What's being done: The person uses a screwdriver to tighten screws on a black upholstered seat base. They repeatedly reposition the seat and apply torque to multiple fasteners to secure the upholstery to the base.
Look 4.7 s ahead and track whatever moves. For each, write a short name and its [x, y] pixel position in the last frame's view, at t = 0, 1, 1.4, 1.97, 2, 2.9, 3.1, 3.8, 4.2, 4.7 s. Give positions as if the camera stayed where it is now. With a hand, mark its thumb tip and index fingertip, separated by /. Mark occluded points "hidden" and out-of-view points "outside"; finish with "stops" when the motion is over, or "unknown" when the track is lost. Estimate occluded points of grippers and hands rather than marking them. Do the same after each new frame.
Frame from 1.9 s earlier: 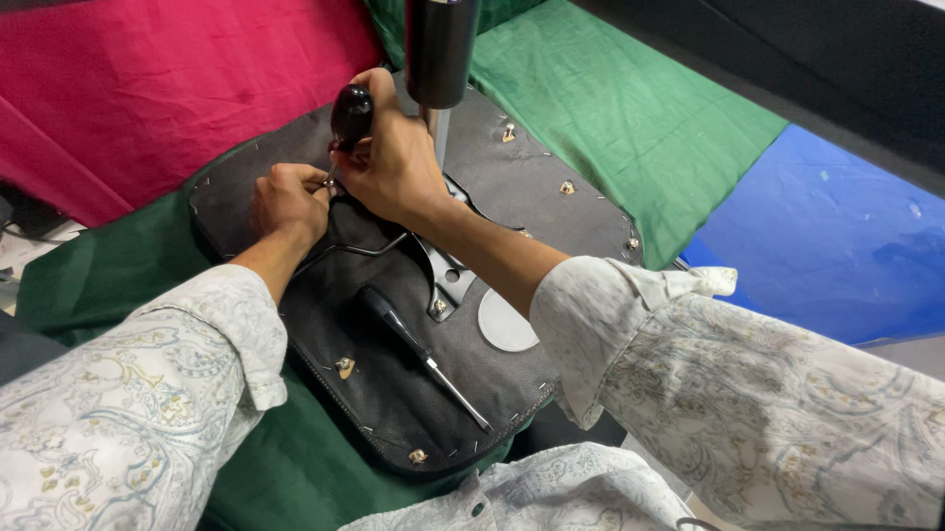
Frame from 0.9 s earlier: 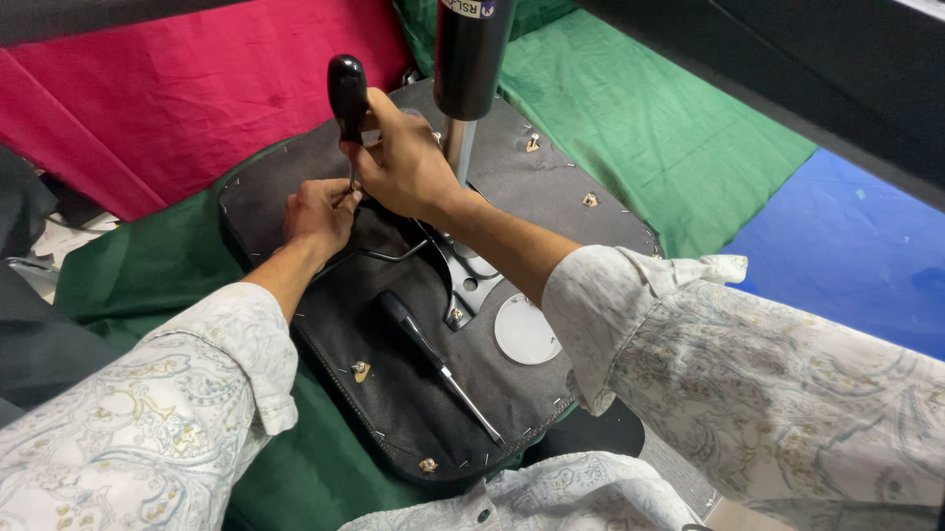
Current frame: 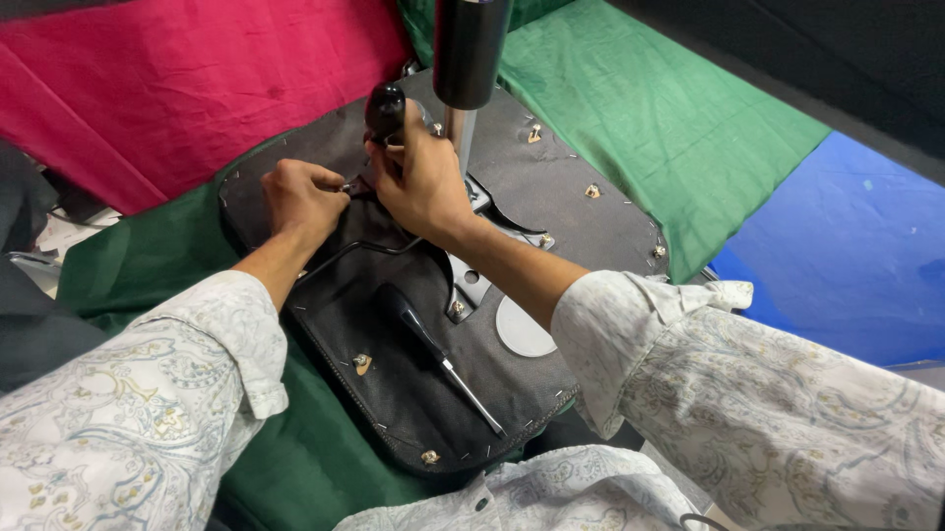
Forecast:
black-handled screwdriver: [382, 127] [387, 134] [388, 127] [378, 122] [378, 121] [363, 105] [363, 107] [360, 118] [348, 106] [353, 104]
left hand: [342, 194]/[338, 178] [344, 184]/[346, 172] [355, 182]/[343, 156] [367, 184]/[361, 176] [367, 184]/[361, 176] [363, 179]/[351, 174] [361, 180]/[353, 174] [366, 188]/[359, 178] [352, 179]/[346, 187] [356, 182]/[351, 168]
right hand: [376, 152]/[389, 117] [374, 154]/[393, 125] [375, 150]/[394, 125] [366, 145]/[380, 122] [365, 144]/[379, 120] [342, 130]/[366, 110] [344, 134]/[364, 123] [324, 141]/[362, 126] [338, 134]/[347, 111] [340, 129]/[350, 115]

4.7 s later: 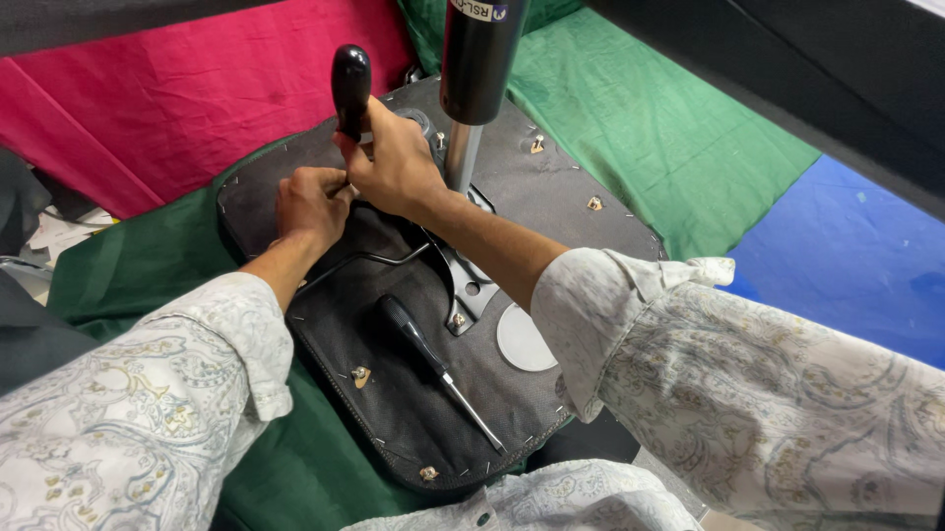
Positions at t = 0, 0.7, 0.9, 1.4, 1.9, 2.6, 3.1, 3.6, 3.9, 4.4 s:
black-handled screwdriver: [350, 112] [355, 92] [352, 93] [348, 99] [349, 113] [387, 97] [379, 198] [380, 206] stops
left hand: [354, 188]/[349, 174] [359, 186]/[349, 175] [360, 187]/[349, 174] [357, 184]/[351, 174] [351, 183]/[351, 183] [362, 190]/[339, 165] [349, 195]/[351, 193] [353, 190]/[354, 186] [351, 191]/[348, 183] [354, 196]/[358, 181]
right hand: [337, 138]/[347, 122] [334, 122]/[346, 113] [333, 122]/[344, 107] [315, 128]/[346, 111] [330, 132]/[344, 134] [357, 102]/[361, 108] [356, 202]/[356, 201] [360, 216]/[354, 185] [366, 222]/[346, 185] [366, 215]/[355, 186]

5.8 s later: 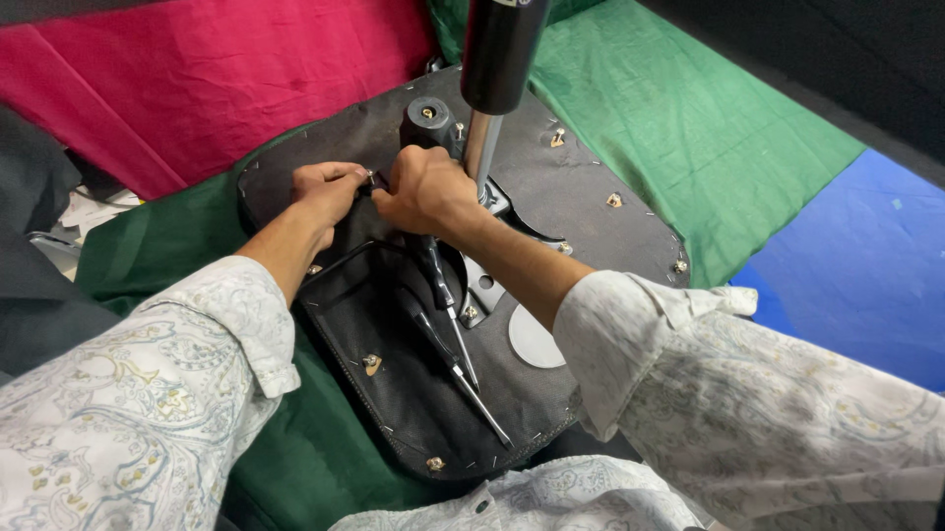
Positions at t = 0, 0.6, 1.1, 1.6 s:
right hand: [379, 197]/[398, 195] [379, 166]/[382, 172] [376, 174]/[378, 169] [381, 170]/[387, 159]

